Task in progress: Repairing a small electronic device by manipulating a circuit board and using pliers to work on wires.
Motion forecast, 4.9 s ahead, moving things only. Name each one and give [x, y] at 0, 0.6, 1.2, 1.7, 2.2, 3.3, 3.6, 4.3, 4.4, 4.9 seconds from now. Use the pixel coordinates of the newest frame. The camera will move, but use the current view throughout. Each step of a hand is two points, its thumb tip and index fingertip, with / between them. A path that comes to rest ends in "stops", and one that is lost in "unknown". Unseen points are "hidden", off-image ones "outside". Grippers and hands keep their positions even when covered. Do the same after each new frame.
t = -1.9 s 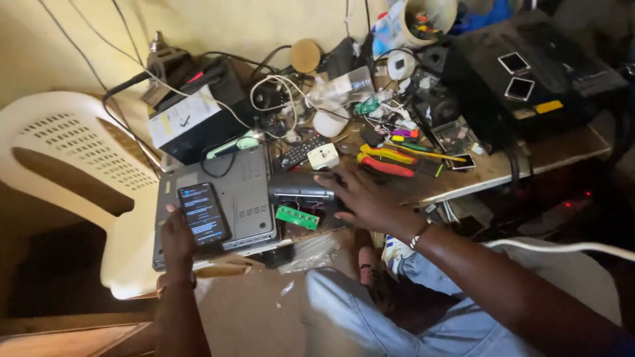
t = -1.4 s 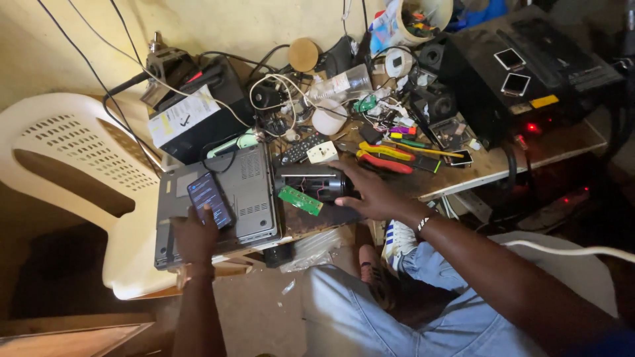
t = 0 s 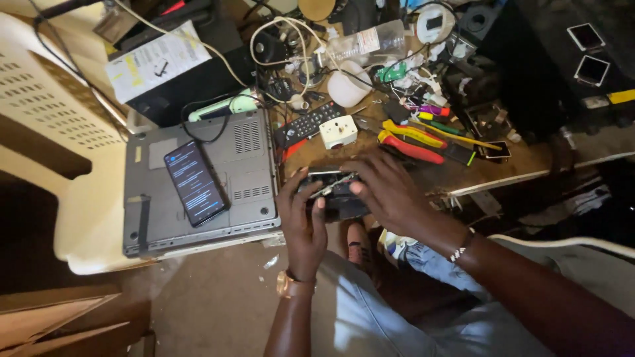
black cylindrical speaker: [337, 193] [340, 193] [345, 189] [344, 195] [337, 217] [360, 188] [336, 206] [281, 250] [280, 243] [318, 241]
green circuit board with buttons: [333, 185] [334, 179] [337, 174] [339, 177] [328, 190] [347, 159] [321, 182] [262, 236] [260, 224] [307, 221]
left hand: [319, 199]/[320, 184] [244, 229]/[218, 218] [252, 252]/[221, 233] [256, 281]/[197, 261] [309, 339]/[262, 323] outside/[315, 355] unknown
right hand: [353, 188]/[342, 167] [355, 173]/[352, 161] [363, 179]/[365, 172] [366, 179]/[358, 173] [356, 195]/[341, 174] [352, 209]/[354, 152] unknown

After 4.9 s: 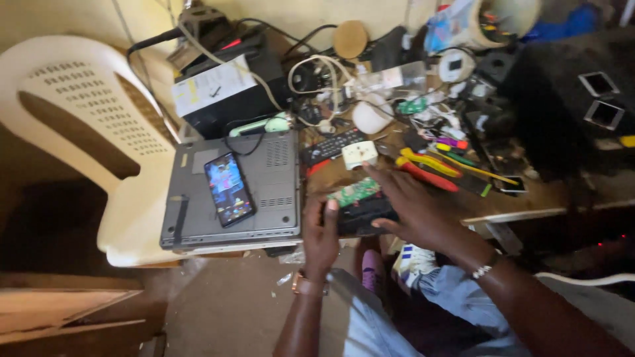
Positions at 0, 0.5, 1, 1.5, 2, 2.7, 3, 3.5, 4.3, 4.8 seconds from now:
black cylindrical speaker: [360, 210] [392, 209] [390, 207] stops
green circuit board with buttons: [353, 192] [387, 196] stops
left hand: [332, 196]/[342, 196] [362, 204]/[371, 204] [362, 204]/[372, 207] [366, 202]/[376, 199] [365, 201]/[372, 210] [366, 201]/[372, 211] [366, 202]/[371, 211] [367, 202]/[369, 213] [366, 201]/[369, 212] [366, 205]/[368, 191]
right hand: [371, 224]/[362, 166] [406, 225]/[401, 170] [403, 226]/[404, 169] [400, 221]/[400, 177] [400, 221]/[401, 179] stops

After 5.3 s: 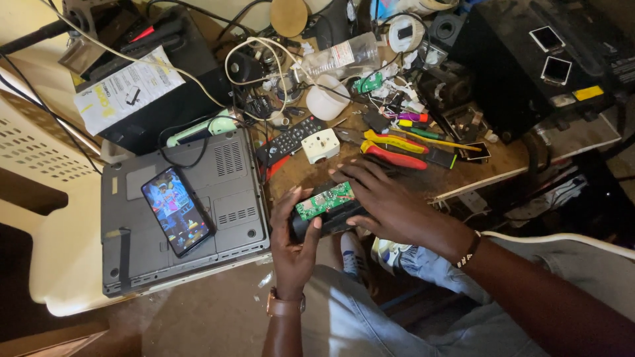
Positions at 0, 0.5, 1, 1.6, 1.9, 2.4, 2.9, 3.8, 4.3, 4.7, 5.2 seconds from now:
black cylindrical speaker: [333, 210] [333, 209] [333, 210] [333, 210] [333, 210] [335, 207] [332, 211] [330, 208] [344, 202] stops
green circuit board with buttons: [324, 201] [325, 200] [325, 201] [325, 200] [325, 200] [326, 200] [323, 201] [322, 205] [340, 208] stops
left hand: [316, 218]/[300, 191] [317, 216]/[307, 194] [315, 216]/[309, 196] [315, 215]/[308, 196] [315, 215]/[309, 196] [315, 215]/[311, 199] [315, 215]/[306, 198] [312, 216]/[304, 215] [336, 224]/[320, 211] [342, 221]/[324, 211] [341, 221]/[321, 213]
right hand: [345, 221]/[333, 174] [344, 221]/[333, 175] [345, 222]/[335, 175] [344, 221]/[333, 176] [346, 222]/[334, 176] [357, 209]/[343, 168] [344, 205]/[338, 176] [341, 210]/[337, 184] [351, 203]/[340, 186] [354, 196]/[342, 177] [355, 190]/[345, 172]

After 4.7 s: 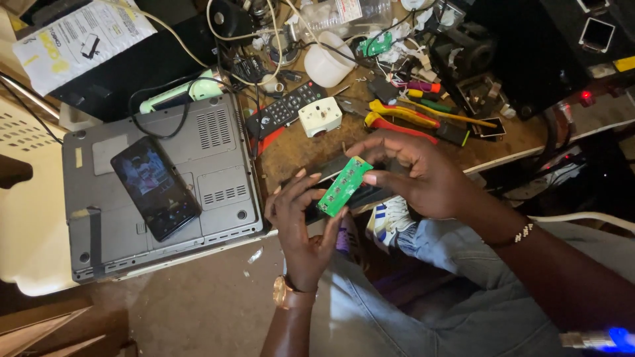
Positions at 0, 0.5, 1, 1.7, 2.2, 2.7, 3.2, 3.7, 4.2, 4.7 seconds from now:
green circuit board with buttons: [344, 185] [344, 186] [341, 187] [338, 190] [340, 189] [342, 189] [329, 186] [341, 186] [339, 213] [336, 218]
left hand: [345, 204]/[325, 193] [345, 205]/[323, 196] [340, 205]/[320, 193] [333, 201]/[320, 192] [334, 201]/[320, 192] [339, 202]/[322, 192] [309, 204]/[312, 194] [317, 204]/[324, 191] [315, 210]/[324, 205] [315, 212]/[323, 209]
right hand: [363, 177]/[348, 155] [364, 170]/[352, 149] [363, 175]/[351, 154] [364, 173]/[357, 164] [366, 173]/[358, 166] [367, 172]/[359, 163] [380, 170]/[360, 141] [374, 196]/[349, 142] [391, 190]/[358, 151] [379, 183]/[362, 176]

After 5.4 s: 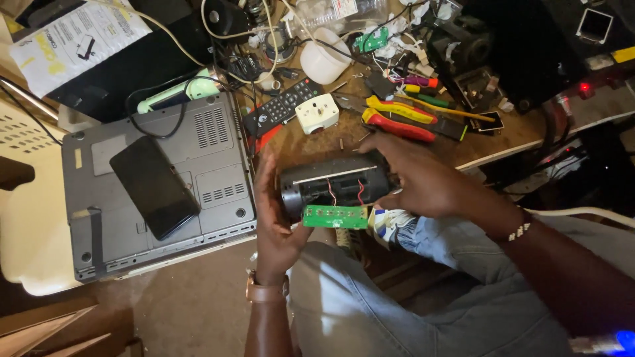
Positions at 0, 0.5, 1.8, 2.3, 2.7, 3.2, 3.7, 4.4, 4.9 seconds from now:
black cylindrical speaker: [334, 185] [339, 181] [348, 177] [330, 170] [321, 178] [283, 177] [298, 167] [286, 174] [274, 174]
green circuit board with buttons: [335, 216] [296, 219] [307, 164] [289, 164] [285, 177] hidden hidden hidden hidden
left hand: [317, 213]/[280, 160] [300, 211]/[288, 170] [309, 223]/[307, 189] [308, 216]/[302, 185] [323, 221]/[312, 189] [260, 205]/[291, 180] [281, 199]/[292, 201] [305, 214]/[286, 173] [291, 206]/[272, 165]
right hand: [377, 207]/[358, 147] [354, 229]/[344, 132] [368, 136]/[370, 132] [341, 198]/[366, 102] [334, 211]/[345, 118] [347, 306]/[320, 251] [335, 230]/[339, 150] [413, 118]/[414, 109] [383, 147]/[383, 143]

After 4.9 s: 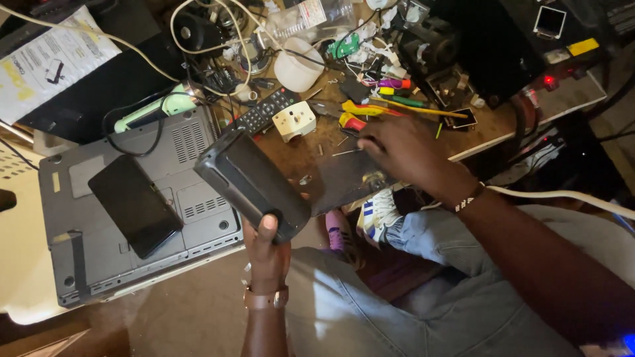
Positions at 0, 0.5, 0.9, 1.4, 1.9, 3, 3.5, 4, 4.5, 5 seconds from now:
black cylindrical speaker: [253, 184] [251, 185] [245, 186] [252, 186] [252, 184] [246, 186] [249, 188] [266, 185] [272, 186] [277, 182]
small metal pry tool: [355, 136] [363, 137] [341, 175] [312, 219] [310, 216] [299, 216] [308, 219] [315, 225] [318, 226] [328, 201]
left hand: [271, 216]/[252, 176] [257, 212]/[254, 174] [268, 212]/[253, 179] [278, 213]/[243, 180] [281, 211]/[241, 181] [280, 200]/[254, 181] [273, 202]/[249, 183] [264, 206]/[270, 181] [282, 208]/[287, 191] [310, 209]/[282, 196]
right hand: [362, 150]/[362, 146] [370, 144]/[376, 140] [344, 178]/[332, 169] [323, 220]/[329, 222] [323, 216]/[325, 210] [315, 216]/[323, 211] [310, 220]/[308, 214] [326, 223]/[311, 220] [328, 223]/[316, 222] [339, 195]/[341, 202]

